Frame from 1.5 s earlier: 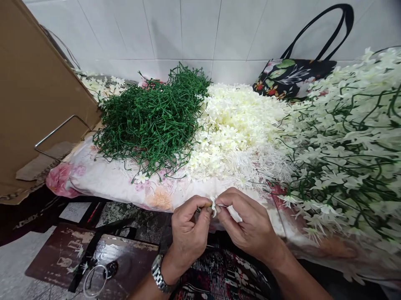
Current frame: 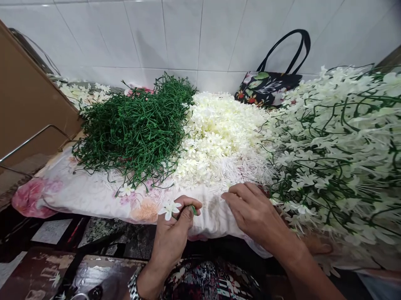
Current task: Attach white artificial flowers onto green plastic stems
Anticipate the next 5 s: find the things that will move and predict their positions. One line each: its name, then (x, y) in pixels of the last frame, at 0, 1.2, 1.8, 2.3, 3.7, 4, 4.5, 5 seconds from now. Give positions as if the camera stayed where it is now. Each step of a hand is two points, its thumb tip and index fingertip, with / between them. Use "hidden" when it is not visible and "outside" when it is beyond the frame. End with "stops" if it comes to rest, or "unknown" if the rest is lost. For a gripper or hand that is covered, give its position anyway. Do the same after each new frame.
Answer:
green forked plastic stem: (191, 209) (224, 192) (222, 218) (213, 216) (201, 212) (209, 214) (210, 214) (208, 211)
white artificial flower: (170, 209) (210, 183) (205, 215) (186, 212) (185, 215) (195, 219) (195, 220) (187, 216)
white artificial flower: hidden hidden (224, 199) (219, 211) (219, 210) (217, 217) (217, 214) (214, 213)
left hand: (195, 205)/(200, 208) (222, 187)/(225, 188) (215, 207)/(227, 211) (212, 208)/(216, 211) (204, 209)/(213, 213) (207, 214)/(218, 212) (208, 212)/(217, 216) (209, 210)/(211, 222)
right hand: (234, 199)/(225, 204) (253, 196)/(247, 197) (235, 201)/(228, 206) (227, 211)/(222, 216) (225, 210)/(224, 216) (224, 216)/(221, 221) (225, 212)/(220, 219) (222, 214)/(217, 219)

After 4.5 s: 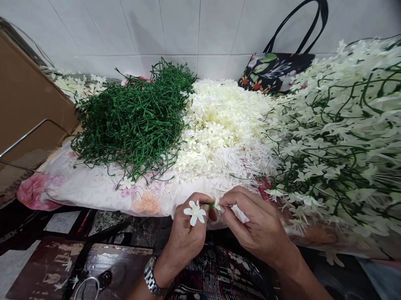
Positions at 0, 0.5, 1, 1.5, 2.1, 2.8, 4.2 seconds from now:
white artificial flower: (195, 212) (187, 208) (189, 208) (192, 210) (192, 206) (186, 210) (194, 215)
left hand: (209, 204)/(217, 208) (209, 202)/(212, 214) (207, 203)/(213, 213) (207, 203)/(212, 215) (206, 201)/(211, 212) (205, 202)/(212, 211) (202, 208)/(211, 216)
right hand: (226, 204)/(220, 211) (223, 206)/(218, 211) (218, 202)/(215, 206) stops

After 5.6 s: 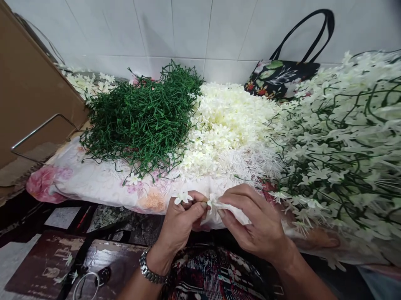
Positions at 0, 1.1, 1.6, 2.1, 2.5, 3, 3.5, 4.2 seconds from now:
green forked plastic stem: (203, 204) (244, 210) hidden hidden hidden hidden hidden hidden
white artificial flower: (182, 197) (208, 190) hidden hidden hidden hidden hidden hidden
white artificial flower: (213, 204) (272, 199) hidden hidden hidden hidden hidden hidden
green forked plastic stem: hidden hidden hidden (255, 176) (241, 175) (236, 188) (224, 184) (235, 180)
white artificial flower: hidden hidden hidden hidden (206, 186) (201, 193) (197, 192) (221, 203)
left hand: (212, 202)/(206, 211) (222, 224)/(221, 188) (202, 174)/(210, 169) (205, 168)/(213, 171) (202, 185)/(215, 184) (200, 192)/(208, 192) (194, 194)/(202, 192) (215, 202)/(223, 200)
right hand: (225, 207)/(218, 203) (267, 201)/(265, 205) unknown

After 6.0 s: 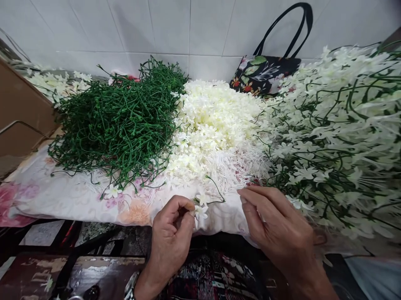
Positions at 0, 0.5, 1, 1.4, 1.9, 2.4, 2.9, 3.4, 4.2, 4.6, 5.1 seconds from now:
green forked plastic stem: (219, 197) (219, 197) (219, 197) (219, 197) (219, 197) (219, 197) (219, 197) (224, 200) (202, 207) (189, 217) (198, 233)
white artificial flower: (200, 212) (197, 212) (202, 212) (209, 211) (214, 214) (219, 224) (214, 203) (216, 210) (221, 227) (224, 225) (217, 223)
left hand: (192, 212)/(194, 215) (192, 211)/(196, 212) (201, 210)/(201, 210) (201, 209)/(205, 210) (205, 223)/(218, 224) (214, 218)/(219, 224) (198, 209)/(211, 209) (194, 201)/(203, 202) (215, 207)/(223, 199) (199, 204)/(206, 209) (201, 217)/(216, 220)
right hand: (244, 197)/(236, 193) (233, 192)/(230, 200) (234, 195)/(231, 201) (226, 209)/(219, 216) (222, 213)/(217, 220) (228, 221)/(222, 226) (222, 200)/(216, 206) (235, 203)/(231, 207) (226, 222)/(220, 230) (227, 221)/(222, 228) (226, 220)/(216, 226)

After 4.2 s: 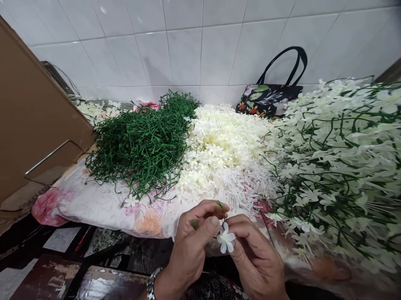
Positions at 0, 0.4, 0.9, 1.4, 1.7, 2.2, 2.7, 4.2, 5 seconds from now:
green forked plastic stem: (207, 214) (198, 222) (206, 240) (211, 242) (211, 239) (211, 242) (205, 237) (202, 222) (195, 220)
white artificial flower: (226, 239) (229, 238) (222, 236) (220, 233) (219, 231) (217, 230) (217, 232) (214, 232) (212, 234)
left hand: (220, 219)/(227, 213) (207, 216)/(212, 222) (208, 229)/(222, 233) (207, 231)/(221, 240) (208, 231)/(220, 238) (207, 229)/(218, 240) (207, 228)/(216, 239) (203, 213)/(210, 208) (202, 210)/(208, 218)
right hand: (231, 235)/(225, 242) (232, 235)/(227, 241) (231, 234)/(222, 238) (227, 229)/(222, 238) (225, 229)/(221, 235) (222, 229)/(220, 236) (224, 233)/(220, 234) (225, 207)/(223, 214) (232, 213)/(228, 219)

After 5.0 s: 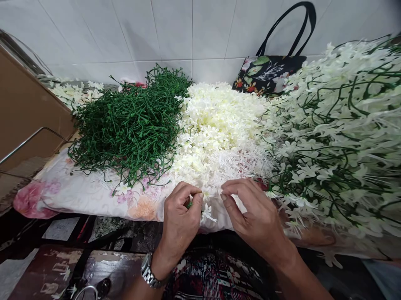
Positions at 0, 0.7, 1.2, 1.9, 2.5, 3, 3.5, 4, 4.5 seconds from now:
green forked plastic stem: (190, 203) (191, 211) (188, 212) (186, 213) (200, 212) (211, 210) (210, 214) (206, 212) (204, 209)
white artificial flower: (207, 215) (210, 225) (207, 233) (207, 233) hidden hidden (222, 229) (206, 231) (214, 246)
white artificial flower: (204, 196) (206, 198) (207, 203) (207, 204) (210, 213) (209, 205) (214, 206) (214, 208) (215, 212)
left hand: (197, 193)/(203, 200) (199, 199)/(208, 203) (200, 202)/(207, 206) (201, 201)/(205, 204) (214, 214)/(216, 194) (213, 215)/(215, 184) (204, 203)/(207, 208) (203, 209)/(207, 212) (202, 205)/(206, 210)
right hand: (227, 194)/(223, 200) (217, 198)/(210, 204) (216, 202)/(210, 209) (214, 204)/(210, 207) (217, 212)/(211, 217) (221, 209)/(217, 219) (218, 207)/(216, 212) (221, 208)/(216, 213) (221, 213)/(216, 217)

